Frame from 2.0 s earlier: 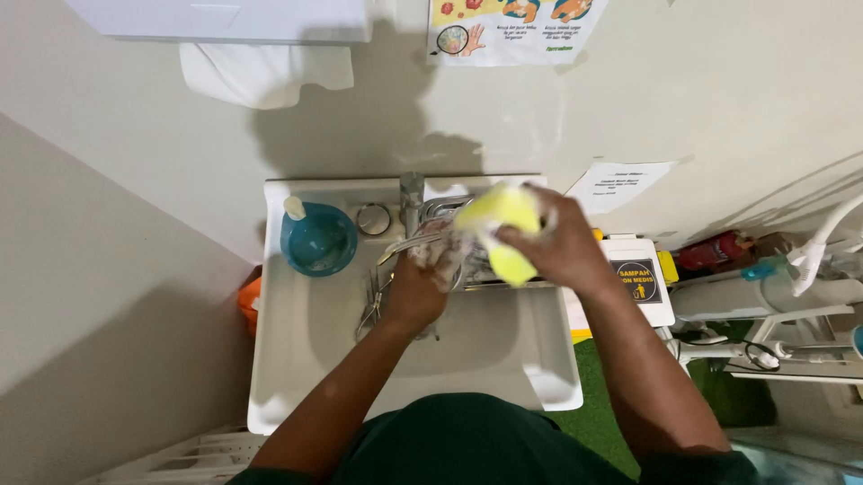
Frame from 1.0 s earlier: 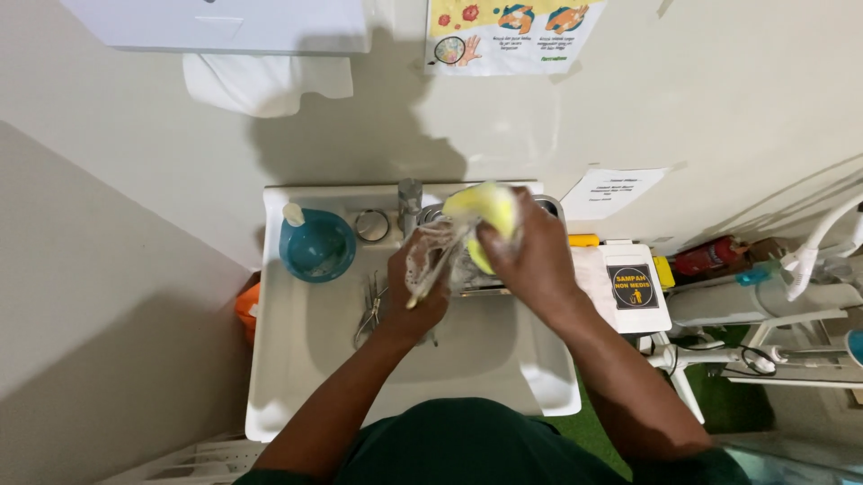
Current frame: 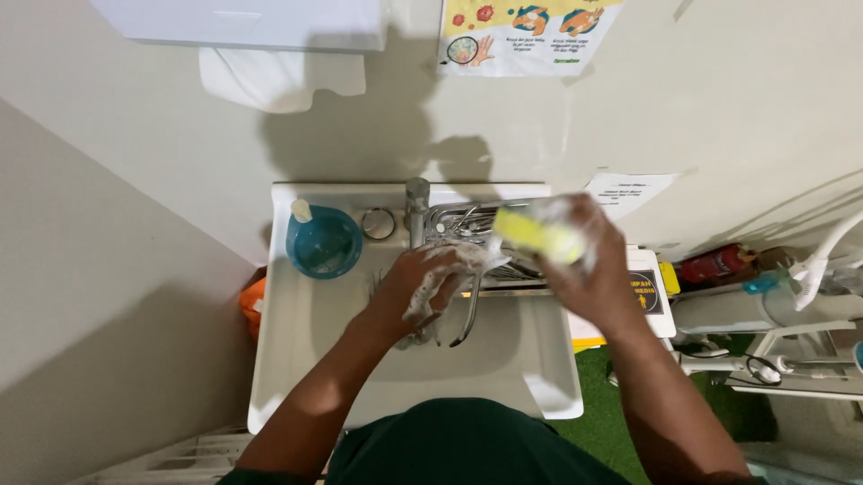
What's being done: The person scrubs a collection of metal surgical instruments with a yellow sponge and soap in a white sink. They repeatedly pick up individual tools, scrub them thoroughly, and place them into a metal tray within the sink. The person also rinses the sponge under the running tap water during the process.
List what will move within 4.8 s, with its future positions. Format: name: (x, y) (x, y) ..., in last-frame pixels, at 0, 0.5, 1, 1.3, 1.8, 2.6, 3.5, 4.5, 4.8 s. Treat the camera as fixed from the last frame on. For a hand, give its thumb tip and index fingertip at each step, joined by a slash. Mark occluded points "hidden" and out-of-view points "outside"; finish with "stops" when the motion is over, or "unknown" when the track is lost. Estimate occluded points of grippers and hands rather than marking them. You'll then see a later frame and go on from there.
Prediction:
yellow sponge with green scouring side: (538, 236) (510, 273) (541, 241) (521, 259) (561, 254) (552, 217) (448, 269) (460, 268) (492, 295)
steel dental forceps with curved handles: (476, 280) (476, 290) (479, 280) (478, 279) (483, 284) (422, 255) (420, 252) (423, 251) (435, 259)
left hand: (462, 273)/(470, 266) (456, 283)/(458, 271) (459, 278)/(465, 260) (457, 268)/(458, 264) (459, 289)/(468, 270) (427, 261)/(431, 237) (419, 236)/(428, 232) (432, 245)/(434, 232) (440, 249)/(453, 245)
right hand: (532, 249)/(543, 214) (517, 288)/(500, 261) (542, 259)/(526, 225) (530, 279)/(503, 247) (567, 271)/(541, 247) (541, 215)/(555, 191) (469, 281)/(435, 270) (455, 253)/(452, 241) (471, 278)/(470, 256)

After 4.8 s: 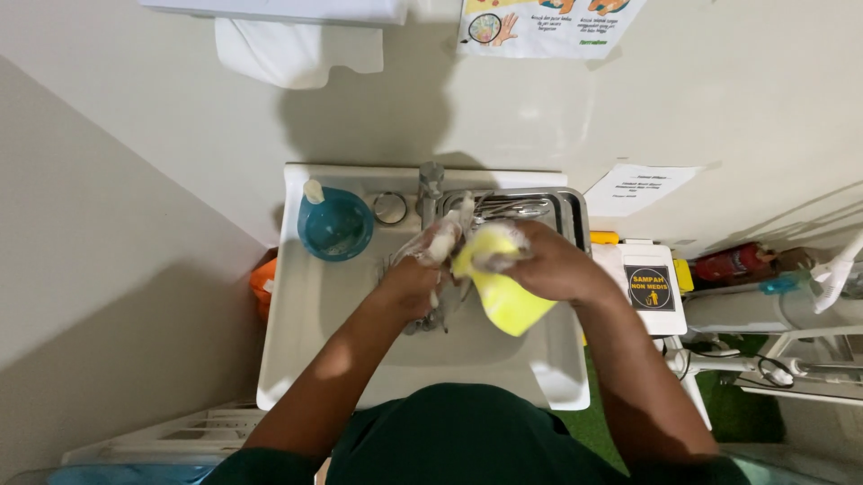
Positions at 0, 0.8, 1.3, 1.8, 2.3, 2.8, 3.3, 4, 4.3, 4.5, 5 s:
yellow sponge with green scouring side: (503, 280) (464, 250) (458, 281) (537, 300) (579, 323) (554, 316) (538, 316) (538, 318) (541, 321) stops
steel dental forceps with curved handles: (446, 242) (433, 251) (408, 234) (414, 294) (427, 286) (434, 289) (422, 284) (418, 296) (415, 298) (411, 300) (408, 302)
left hand: (452, 232)/(465, 229) (421, 221)/(440, 226) (421, 246)/(430, 246) (415, 278)/(420, 283) (433, 267)/(436, 274) (431, 259)/(433, 270) (417, 254)/(421, 267) (434, 290)/(423, 286) (431, 298)/(425, 278) (423, 288)/(411, 272) (386, 310)/(390, 299)
right hand: (483, 262)/(483, 240) (489, 269)/(471, 238) (476, 293)/(446, 279) (544, 301)/(552, 278) (586, 321)/(587, 305) (556, 309)/(558, 304) (539, 309)/(541, 305) (539, 312)/(539, 309) (543, 314)/(543, 310) (545, 311)/(547, 305) (552, 314)/(552, 314)

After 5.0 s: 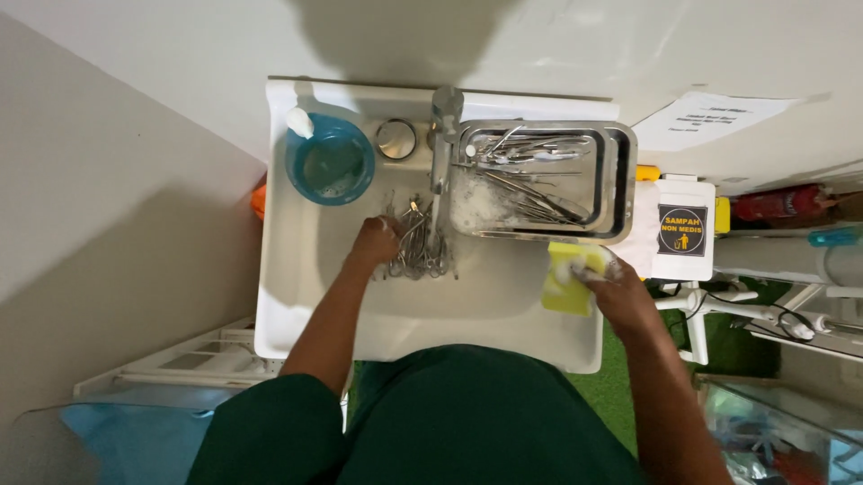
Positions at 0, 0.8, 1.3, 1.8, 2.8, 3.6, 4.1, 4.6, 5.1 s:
yellow sponge with green scouring side: (572, 276) (583, 289) (602, 288) (583, 272) (452, 202) (484, 227) (594, 200) (611, 219) (557, 139)
steel dental extraction forceps: hidden hidden (509, 148) (514, 140) (377, 240) (438, 218) (481, 171) (518, 169) (507, 175)
left hand: (394, 245)/(398, 233) (475, 192)/(486, 151) (512, 157)/(506, 129) (526, 150)/(540, 117) (396, 239)/(389, 224) (429, 215)/(449, 233) (475, 154)/(485, 157) (492, 94)/(534, 99) (498, 126)/(537, 157)
right hand: (580, 272)/(578, 269) (587, 282)/(578, 275) (610, 281)/(599, 273) (590, 264)/(579, 251) (455, 194)/(450, 194) (491, 230)/(487, 195) (601, 192)/(611, 150) (621, 221)/(626, 165) (568, 144)/(602, 88)

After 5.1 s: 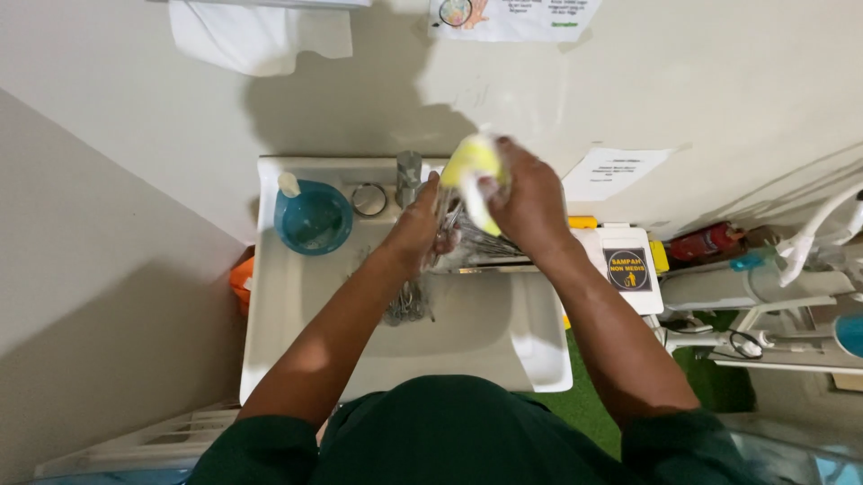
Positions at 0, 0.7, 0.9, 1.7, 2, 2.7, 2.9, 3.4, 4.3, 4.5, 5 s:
yellow sponge with green scouring side: (473, 178) (486, 205) (501, 174) (470, 209) (462, 213) (457, 237) (459, 241) (463, 266) (529, 210) (495, 229) (518, 188)
steel dental extraction forceps: (444, 213) (448, 182) (461, 199) (454, 192) (441, 187) (442, 195) (440, 193) (450, 237) (470, 224) (469, 221) (477, 237)
left hand: (430, 174)/(467, 198) (431, 174)/(446, 178) (446, 186)/(463, 191) (442, 177)/(470, 180) (444, 164)/(461, 168) (420, 157)/(437, 152) (411, 160)/(433, 158) (441, 210)/(463, 208) (444, 198)/(445, 194) (450, 206)/(454, 216) (457, 222)/(461, 220)
right hand: (482, 181)/(497, 139) (485, 192)/(508, 163) (503, 155)/(530, 127) (465, 201)/(491, 163) (452, 212)/(464, 186) (454, 232)/(458, 194) (456, 233)/(458, 199) (459, 277)/(459, 270) (518, 202)/(548, 186) (496, 233)/(508, 194) (513, 179)/(533, 155)

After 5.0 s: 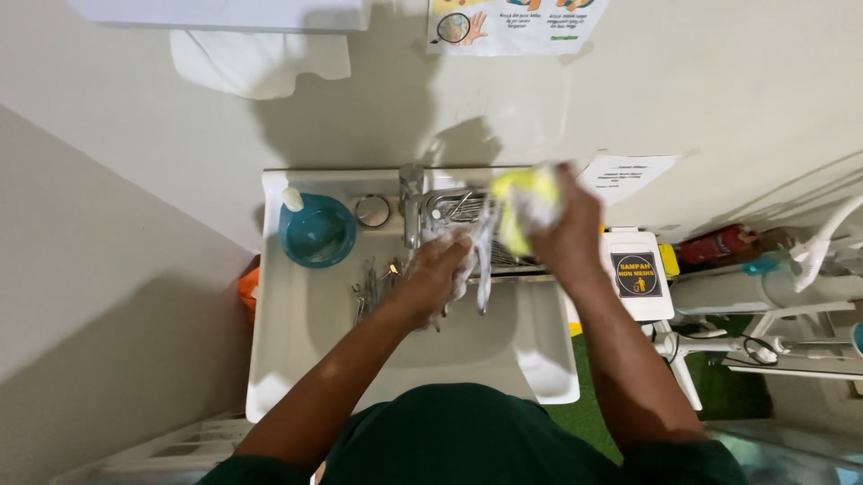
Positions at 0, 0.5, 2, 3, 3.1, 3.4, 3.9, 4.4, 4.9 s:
yellow sponge with green scouring side: (525, 206) (509, 227) (541, 212) (524, 239) (534, 235) (530, 249) (527, 238) (588, 205) (539, 212)
steel dental extraction forceps: (484, 252) (475, 261) (473, 209) (469, 226) (472, 221) (461, 213) (462, 209) (434, 209) (471, 223)
left hand: (464, 239)/(468, 234) (455, 245)/(461, 239) (483, 225)/(487, 219) (474, 239)/(468, 247) (481, 235)/(476, 233) (478, 230)/(470, 224) (477, 234)/(471, 222) (463, 224)/(454, 212) (460, 198)/(476, 223)
right hand: (520, 197)/(539, 173) (512, 243)/(513, 221) (525, 223)/(541, 190) (538, 252)/(530, 195) (540, 243)/(529, 194) (528, 244)/(523, 203) (534, 245)/(536, 198) (581, 184)/(598, 159) (548, 180)/(562, 152)

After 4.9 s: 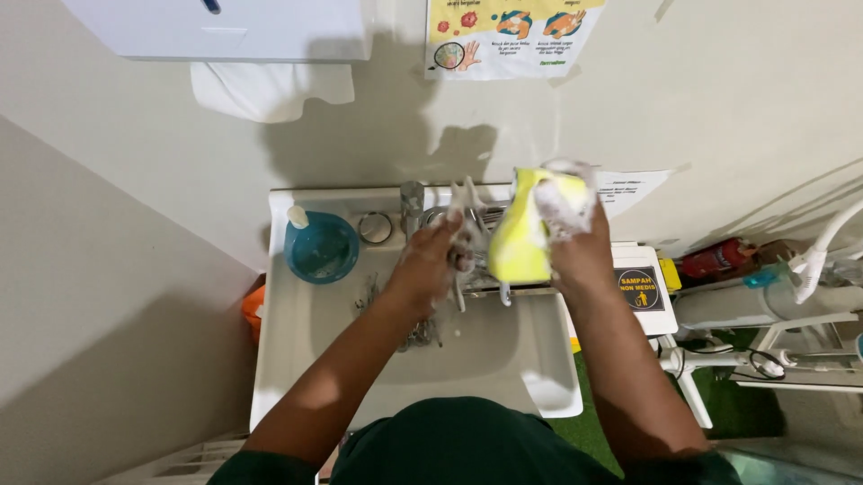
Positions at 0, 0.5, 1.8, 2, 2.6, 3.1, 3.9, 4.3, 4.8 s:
yellow sponge with green scouring side: (531, 224) (498, 268) (461, 261) (488, 243) (460, 246) (505, 210) (544, 185) (527, 197) (521, 229)
steel dental extraction forceps: (467, 236) (448, 245) (426, 237) (429, 241) (442, 236) (452, 245) (454, 255) (456, 257) (416, 250)
left hand: (455, 212)/(472, 236) (437, 216)/(475, 212) (413, 220)/(440, 216) (414, 221)/(434, 222) (428, 220)/(444, 226) (437, 222)/(451, 228) (446, 255)/(451, 234) (443, 255)/(453, 240) (411, 232)/(433, 225)
right hand: (538, 193)/(551, 167) (495, 243)/(484, 231) (460, 286)/(453, 257) (501, 242)/(496, 224) (479, 303)/(462, 244) (514, 229)/(517, 189) (535, 224)/(525, 197) (529, 233)/(511, 215) (527, 250)/(545, 202)

